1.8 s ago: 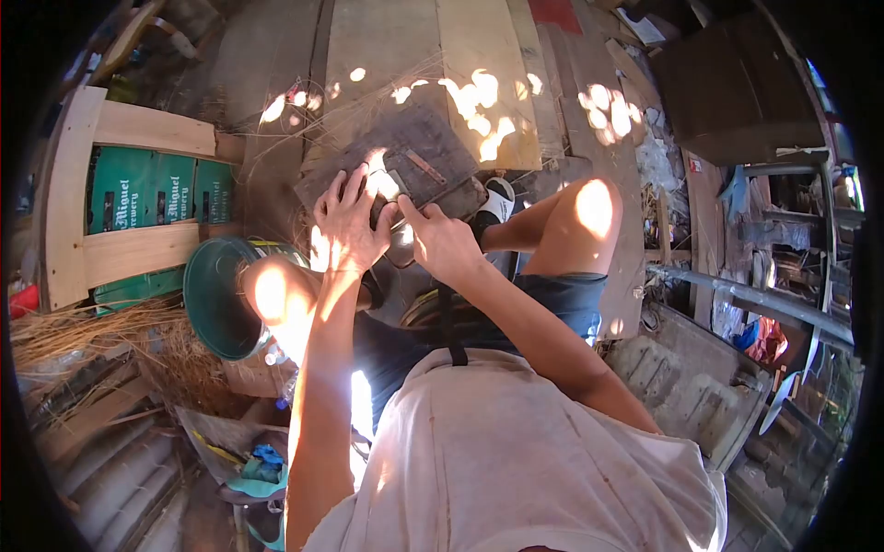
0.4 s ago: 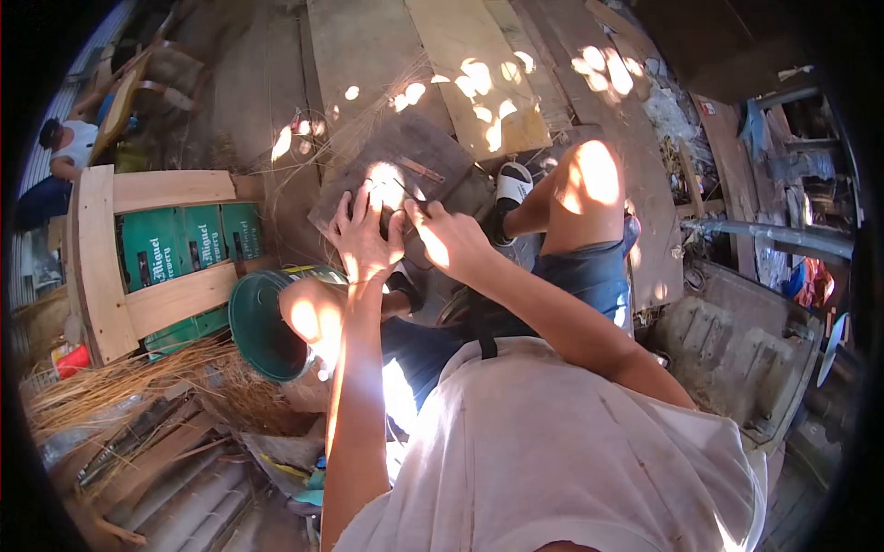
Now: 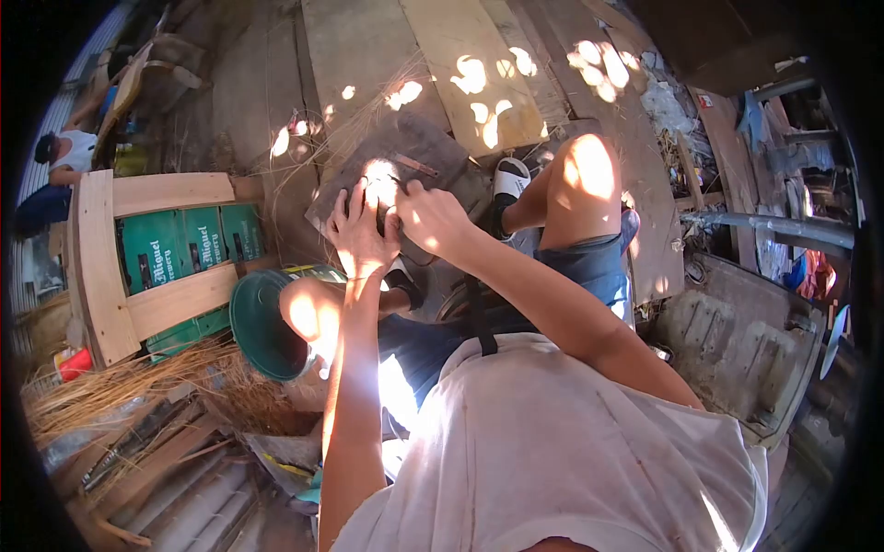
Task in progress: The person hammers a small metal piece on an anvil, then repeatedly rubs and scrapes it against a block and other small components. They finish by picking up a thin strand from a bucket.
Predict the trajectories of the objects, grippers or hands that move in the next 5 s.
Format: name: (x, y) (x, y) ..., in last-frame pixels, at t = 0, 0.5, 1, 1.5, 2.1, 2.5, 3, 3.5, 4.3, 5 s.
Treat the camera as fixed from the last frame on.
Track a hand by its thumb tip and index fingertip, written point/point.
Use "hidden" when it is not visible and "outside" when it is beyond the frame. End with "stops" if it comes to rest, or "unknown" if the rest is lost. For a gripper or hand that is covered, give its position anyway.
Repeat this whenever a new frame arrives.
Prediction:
small flat steel blade: hidden hidden hidden hidden hidden (395, 224) (400, 294) (401, 242) (409, 218) (415, 215)
left hand: (394, 213)/(374, 189) (393, 210)/(373, 189) (394, 212)/(372, 187) (393, 212)/(372, 189) (392, 216)/(371, 187) (365, 247)/(364, 214) (374, 293)/(377, 289) (233, 277)/(297, 212) (342, 238)/(340, 243) (333, 242)/(317, 236)
right hand: (410, 220)/(407, 198) (412, 220)/(410, 200) (412, 225)/(410, 204) (409, 218)/(407, 197) (404, 212)/(402, 195) (413, 229)/(402, 238) (417, 298)/(406, 295) (428, 263)/(415, 263) (427, 232)/(420, 237) (434, 234)/(429, 235)

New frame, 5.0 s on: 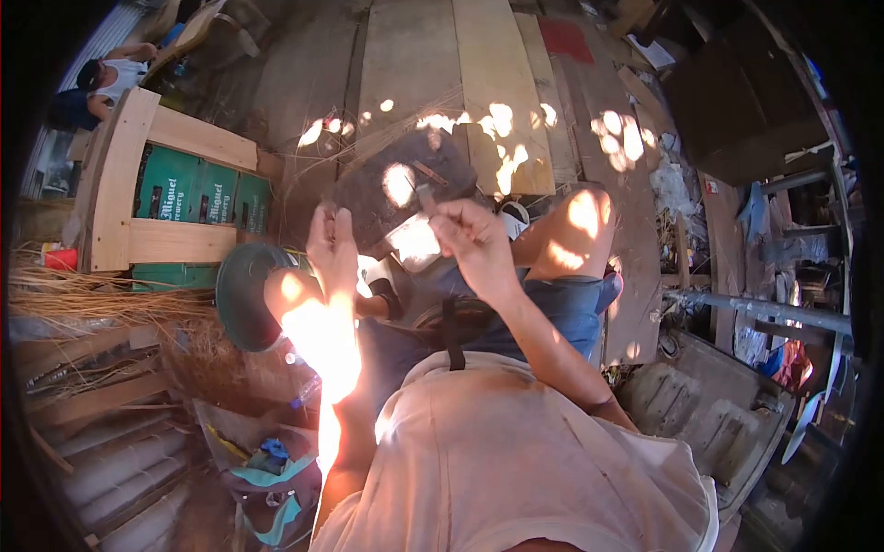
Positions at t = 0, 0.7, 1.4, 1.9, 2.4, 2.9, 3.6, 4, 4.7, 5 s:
small flat steel blade: (427, 201) (483, 173) (447, 207) (346, 312) (304, 360) (308, 351) (312, 348) (311, 335) (338, 310) (343, 312)
dark rectangular block: (401, 186) (416, 210) stops
left hand: (347, 215)/(332, 209) (366, 245)/(361, 234) (365, 268)/(357, 247) (315, 320)/(315, 299) (270, 342)/(300, 326) (274, 335)/(301, 317) (280, 324)/(308, 305) (279, 318)/(308, 298) (333, 331)/(313, 311) (316, 319)/(323, 313)
right hand: (438, 221)/(433, 222) (488, 176)/(486, 175) (461, 208)/(454, 212) (362, 334)/(352, 328) (324, 386)/(316, 382) (328, 373)/(319, 371) (331, 367)/(325, 371) (332, 357)/(324, 357) (355, 318)/(350, 309) (357, 322)/(355, 314)

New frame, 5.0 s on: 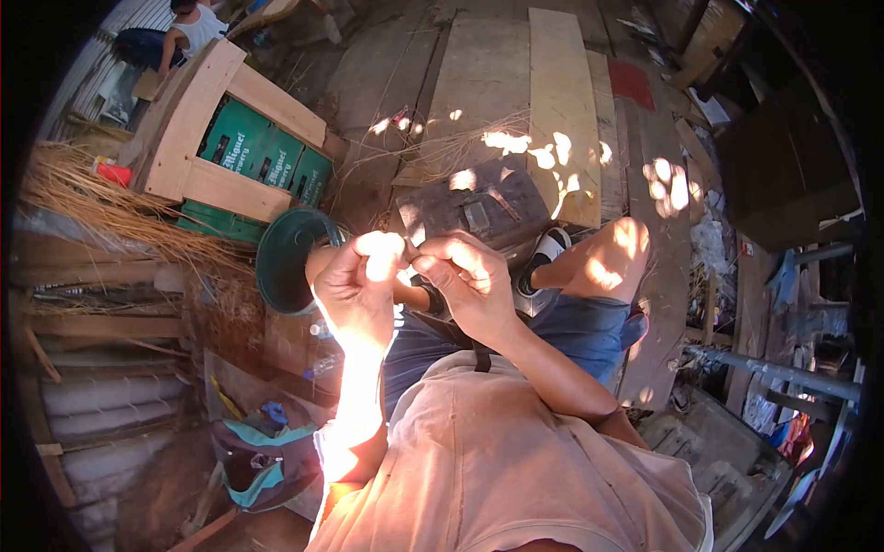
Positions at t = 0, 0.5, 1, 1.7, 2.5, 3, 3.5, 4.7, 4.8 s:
small flat steel blade: (410, 251) (426, 240) (493, 224) (474, 213) (481, 207) (482, 223) (479, 214) stops
left hand: (386, 249)/(394, 246) (415, 246)/(395, 214) (467, 233)/(454, 186) (473, 227)/(467, 199) stops
right hand: (420, 265)/(418, 259) (437, 261)/(434, 257) (498, 231)/(499, 220) (485, 230)/(485, 214) (489, 217)/(488, 207) (489, 232)/(488, 219) (487, 243)/(486, 212) (483, 235)/(482, 205) (486, 242)/(484, 211)

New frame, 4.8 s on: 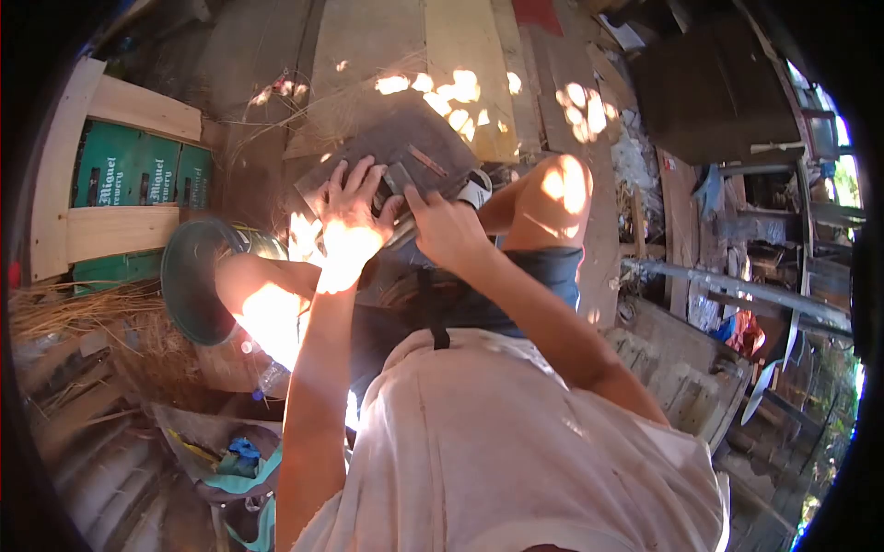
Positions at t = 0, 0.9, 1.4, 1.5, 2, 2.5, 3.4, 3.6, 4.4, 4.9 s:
small flat steel blade: (402, 179) (398, 181) (401, 181) (394, 175) (406, 186) (403, 180) (445, 192) (419, 203) (216, 386) (235, 521)
left hand: (394, 203)/(382, 170) (395, 201)/(382, 168) (392, 202)/(380, 169) (392, 202)/(380, 171) (393, 202)/(381, 168) (395, 203)/(386, 169) (430, 200)/(392, 151) (448, 212)/(366, 157) (228, 422)/(128, 368) outside
right hand: (418, 219)/(409, 183) (418, 217)/(414, 187) (417, 213)/(412, 180) (414, 212)/(409, 179) (420, 223)/(416, 189) (421, 217)/(413, 184) (461, 216)/(439, 217) (437, 237)/(420, 236) (272, 406)/(258, 404) (271, 518)/(258, 532)

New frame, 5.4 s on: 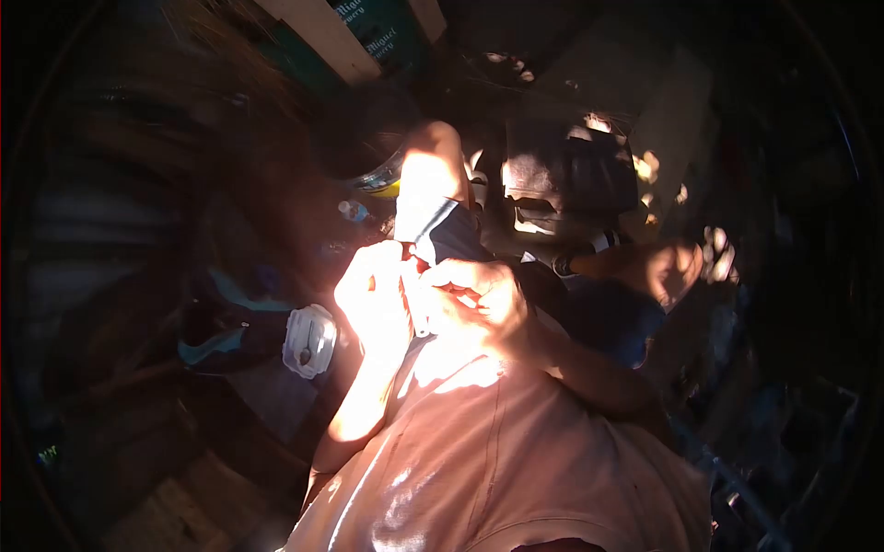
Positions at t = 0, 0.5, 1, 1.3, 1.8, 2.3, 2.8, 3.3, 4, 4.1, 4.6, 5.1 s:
small flat steel blade: (412, 287) (429, 284) (425, 280) (424, 281) (418, 264) (505, 195) (560, 165) hidden hidden hidden hidden hidden
small rusty metal blade: (608, 177) (608, 177) (608, 177) (608, 177) (608, 177) (608, 177) (608, 177) (613, 165) (512, 170) (480, 179) (460, 186) (451, 195)
left hand: (380, 253)/(392, 254) (410, 243)/(415, 241) (401, 239)/(406, 240) (391, 238)/(402, 240) (404, 242)/(404, 230) (493, 201)/(483, 176) (570, 147)/(560, 125) (584, 145)/(580, 124) (508, 132)/(523, 149) (471, 130)/(495, 159) (442, 148)/(466, 167) (445, 161)/(465, 173)
right hand: (428, 301)/(416, 293) (438, 294)/(432, 269) (439, 289)/(426, 273) (438, 282)/(424, 272) (438, 279)/(429, 272) (507, 229)/(511, 231) (631, 183)/(634, 178) (625, 179)/(626, 176) (536, 186)/(528, 182) (512, 198)/(505, 196) (469, 209)/(458, 202) (469, 212)/(461, 204)

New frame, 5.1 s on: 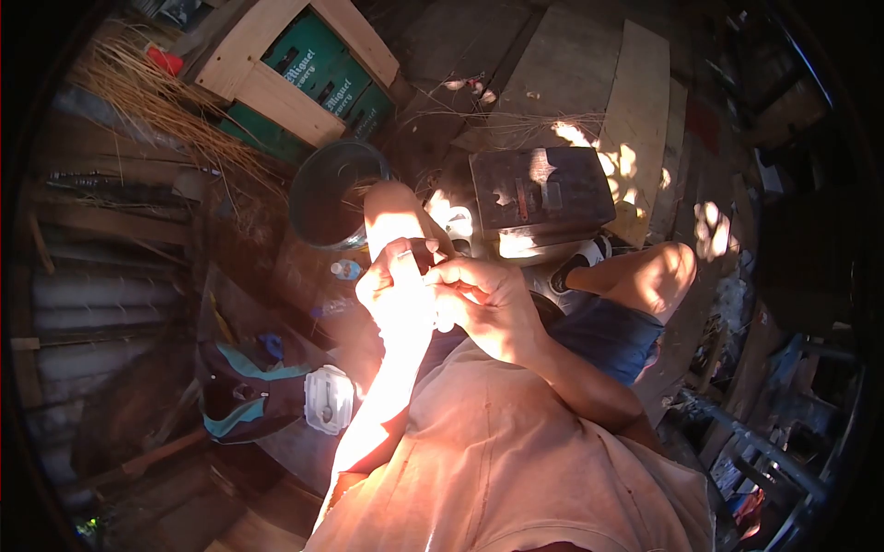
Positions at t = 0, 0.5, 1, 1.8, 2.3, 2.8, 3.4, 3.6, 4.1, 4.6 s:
small rusty metal blade: (418, 269) (415, 267) (426, 264) (528, 210) (560, 194) (561, 189) (560, 189) (560, 190) (561, 193) (585, 210)
left hand: (403, 244)/(425, 249) (405, 238)/(427, 246) (419, 232)/(427, 240) (548, 216)/(544, 169) (545, 203)/(554, 174) (545, 201)/(550, 172) (545, 205)/(551, 177) (547, 203)/(552, 175) (546, 205)/(551, 176) (526, 193)/(506, 182)
right hand: (432, 293)/(422, 288) (437, 290)/(421, 282) (443, 281)/(434, 284) (561, 227)/(563, 206) (557, 224)/(563, 199) (561, 222)/(564, 192) (558, 220)/(563, 191) (559, 224)/(565, 196) (562, 228)/(565, 201) (592, 217)/(581, 213)

